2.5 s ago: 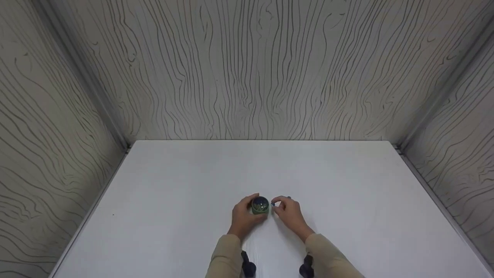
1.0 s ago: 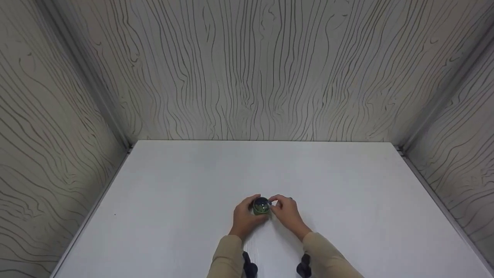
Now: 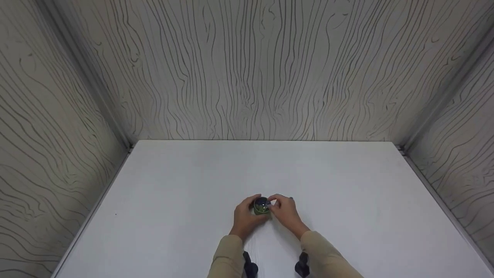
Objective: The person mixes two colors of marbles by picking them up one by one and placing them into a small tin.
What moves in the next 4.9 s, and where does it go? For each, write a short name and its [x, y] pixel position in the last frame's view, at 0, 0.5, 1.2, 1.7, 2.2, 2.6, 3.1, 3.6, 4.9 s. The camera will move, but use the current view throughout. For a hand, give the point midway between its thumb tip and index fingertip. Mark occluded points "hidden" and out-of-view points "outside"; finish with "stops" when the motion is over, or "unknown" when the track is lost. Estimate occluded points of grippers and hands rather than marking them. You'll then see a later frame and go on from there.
right hand: [275, 210] [274, 212] [277, 213] [283, 212] [287, 213] [292, 213] [297, 213] stops

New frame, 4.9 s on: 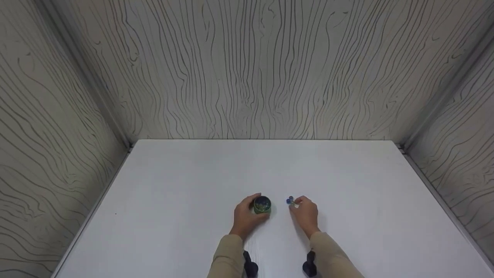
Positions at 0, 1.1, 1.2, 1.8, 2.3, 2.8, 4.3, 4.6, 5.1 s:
pale green glass marble: [293, 205] [292, 204] [293, 204] [294, 204] [295, 204] [294, 204] [289, 203] [286, 203] [282, 202]
right hand: [299, 211] [299, 210] [299, 210] [301, 211] [301, 211] [301, 212] [294, 212] [291, 211] [288, 209]

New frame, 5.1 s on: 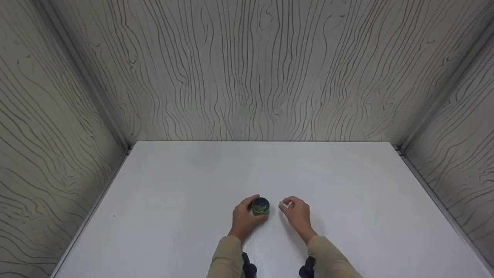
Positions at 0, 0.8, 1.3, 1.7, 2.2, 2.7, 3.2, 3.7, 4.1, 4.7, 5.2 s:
pale green glass marble: [281, 203] [276, 201] [274, 201] [272, 201] [268, 202] [267, 203] [263, 204] [263, 205] [264, 205] [266, 205] hidden
right hand: [287, 211] [282, 209] [279, 208] [277, 208] [275, 209] [273, 210] [269, 212] [269, 212] [270, 213] [272, 213] [276, 212]

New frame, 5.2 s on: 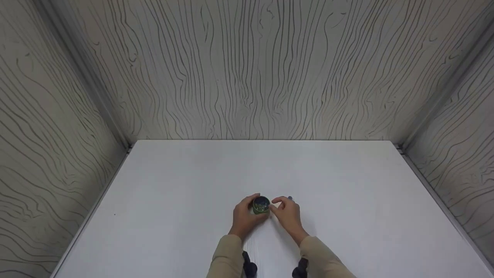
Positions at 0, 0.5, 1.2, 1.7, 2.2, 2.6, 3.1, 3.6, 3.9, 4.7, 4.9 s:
right hand: [276, 211] [281, 211] [287, 211] [292, 209] [292, 209] [292, 209] [292, 212] stops

